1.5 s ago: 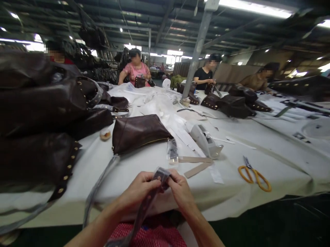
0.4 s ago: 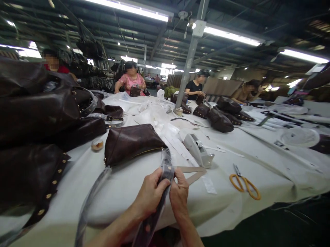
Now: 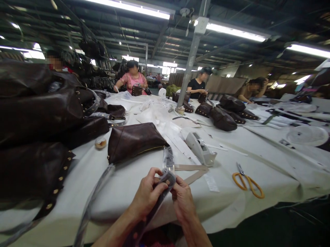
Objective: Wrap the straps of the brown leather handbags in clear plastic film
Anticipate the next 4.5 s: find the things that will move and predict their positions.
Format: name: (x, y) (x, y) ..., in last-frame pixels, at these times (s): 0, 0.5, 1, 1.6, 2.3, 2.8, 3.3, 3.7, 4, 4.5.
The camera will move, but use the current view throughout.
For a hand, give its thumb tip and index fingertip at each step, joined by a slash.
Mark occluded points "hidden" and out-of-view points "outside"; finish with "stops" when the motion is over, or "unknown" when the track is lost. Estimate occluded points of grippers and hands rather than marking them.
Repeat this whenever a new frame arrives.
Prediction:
studded strap in plastic film: (164, 187) (150, 197) (156, 200) (169, 189) (170, 194) (168, 199) (169, 194) (169, 199) (172, 195) (174, 188)
left hand: (167, 182)/(163, 178) (163, 178)/(156, 183) (170, 192)/(168, 180) (167, 196)/(164, 200) (168, 201)/(171, 197) (169, 197)/(169, 200) (169, 200)/(174, 191) (170, 202)/(172, 199) (168, 203)/(172, 202) (171, 202)/(175, 196)
right hand: (165, 180)/(165, 175) (172, 185)/(170, 173) (175, 181)/(166, 171) (175, 186)/(172, 172) unknown

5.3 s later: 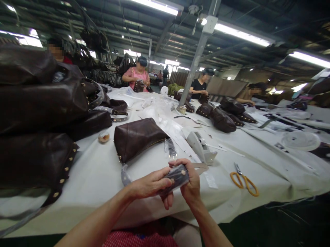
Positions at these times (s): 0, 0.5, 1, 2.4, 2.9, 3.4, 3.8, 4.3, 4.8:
brown leather handbag: (138, 138) (138, 138) (138, 138) (138, 138) (135, 142) (133, 142) (139, 148) (142, 150) (140, 148)
studded strap in plastic film: (176, 177) (171, 175) (165, 172) hidden hidden (123, 177) (146, 171) (152, 176) (152, 174)
left hand: (176, 180)/(177, 181) (173, 178)/(172, 182) (164, 177)/(165, 181) unknown
right hand: (175, 171)/(176, 165) (172, 172)/(169, 165) (166, 170)/(164, 164) (174, 135)/(174, 137) (168, 134)/(169, 138) (166, 147)/(171, 154) (167, 160)/(170, 165) (163, 163)/(167, 170) (157, 162)/(162, 171)

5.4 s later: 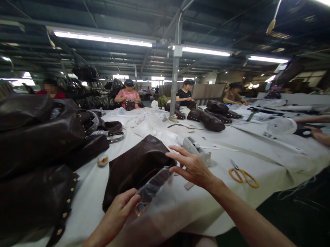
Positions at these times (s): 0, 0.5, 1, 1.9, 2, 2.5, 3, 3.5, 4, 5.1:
brown leather handbag: (135, 167) (138, 174) (141, 174) (135, 172) (135, 172) (136, 169) (133, 168) (137, 165) (142, 172) (150, 172)
studded strap in plastic film: (148, 191) (149, 202) (153, 205) (147, 200) (146, 199) (144, 199) (143, 195) (147, 188) (156, 198) (163, 202)
left hand: (142, 193)/(138, 207) (144, 200)/(139, 214) (145, 192)/(138, 211) (137, 204)/(130, 208) (136, 205)/(130, 206) (138, 218)/(131, 202) (135, 206)/(131, 205) (142, 198)/(139, 199) (150, 203)/(146, 208) (161, 194)/(156, 203)
right hand: (170, 168)/(166, 156) (168, 192)/(168, 186) (180, 193)/(170, 189) (176, 193)/(177, 196) (175, 189)/(176, 193) (173, 177)/(164, 179) (171, 173)/(162, 175) (181, 171)/(179, 164) (168, 193)/(167, 196) (167, 199)/(166, 206)

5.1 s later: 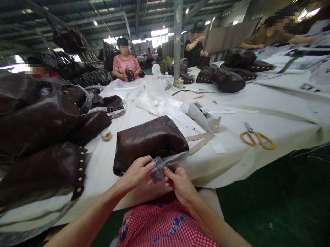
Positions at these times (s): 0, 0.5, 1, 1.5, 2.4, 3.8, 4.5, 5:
brown leather handbag: (150, 143) (149, 145) (150, 142) (152, 141) (150, 126) (146, 126) (138, 123) (138, 123)
studded strap in plastic film: (159, 169) (159, 170) (162, 165) (163, 163) (165, 137) (163, 133) (154, 130) (155, 129)
tan paper strip: (200, 145) (200, 145) (200, 145) (200, 145) (200, 145) (195, 145) (183, 134) (180, 140)
left hand: (157, 162)/(153, 170) (157, 176)/(154, 178) (163, 168)/(157, 173) (170, 169)/(163, 169) (172, 135)/(167, 138) (169, 130)/(165, 134) (159, 124)/(157, 130) (159, 126)/(157, 131)
right hand: (163, 167)/(164, 172) (162, 173)/(162, 176) (164, 167)/(164, 173) (166, 163)/(166, 171) (166, 134)/(166, 139) (204, 145)/(200, 144) (199, 136)/(185, 132) (192, 145)/(180, 142)

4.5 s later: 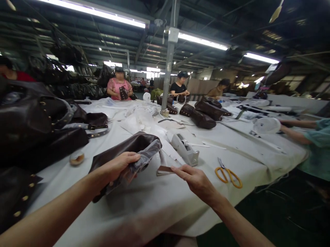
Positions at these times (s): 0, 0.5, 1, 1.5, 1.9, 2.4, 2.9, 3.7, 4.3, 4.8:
tan paper strip: (168, 171) (165, 177) (165, 192) (164, 192) (164, 192) (182, 191) stops
tan paper strip: hidden hidden (174, 172) (174, 172) (174, 172) (170, 173) (160, 184) (152, 181) (148, 178) (146, 176)
right hand: (183, 174)/(170, 168) (176, 183)/(164, 179) (172, 193)/(166, 193) (167, 193)/(167, 197) (168, 187)/(168, 193) (173, 181)/(167, 179) (161, 188)/(157, 184) (155, 187)/(153, 185) (151, 183)/(149, 180) (146, 178)/(143, 176)

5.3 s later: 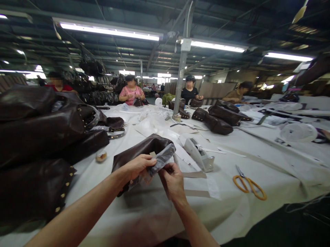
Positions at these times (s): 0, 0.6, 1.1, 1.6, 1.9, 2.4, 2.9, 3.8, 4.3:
brown leather handbag: (141, 151) (140, 154) (144, 166) (144, 168) (144, 168) (146, 167) (146, 165) (147, 163) (147, 162)
studded strap in plastic film: (157, 163) (156, 166) (160, 188) (156, 194) (155, 195) (153, 196) (155, 191) (155, 188) (154, 186)
tan paper strip: (162, 175) (162, 171) (156, 179) (155, 183) (155, 185) (156, 194) (156, 195) (157, 190) (156, 192)
left hand: (160, 162)/(159, 164) (160, 165)/(157, 169) (157, 194)/(157, 196) (155, 201)/(156, 198) (153, 201)/(156, 190) (152, 201)/(154, 194) (154, 200)/(157, 198) (156, 196)/(156, 194) (152, 194)/(156, 194)
right hand: (160, 167)/(162, 168) (165, 174)/(168, 176) (164, 194)/(161, 197) (158, 203)/(158, 206) (158, 199)/(157, 204) (160, 198)/(156, 202) (162, 194)/(156, 200) (160, 189)/(155, 193) (160, 191)/(153, 193)

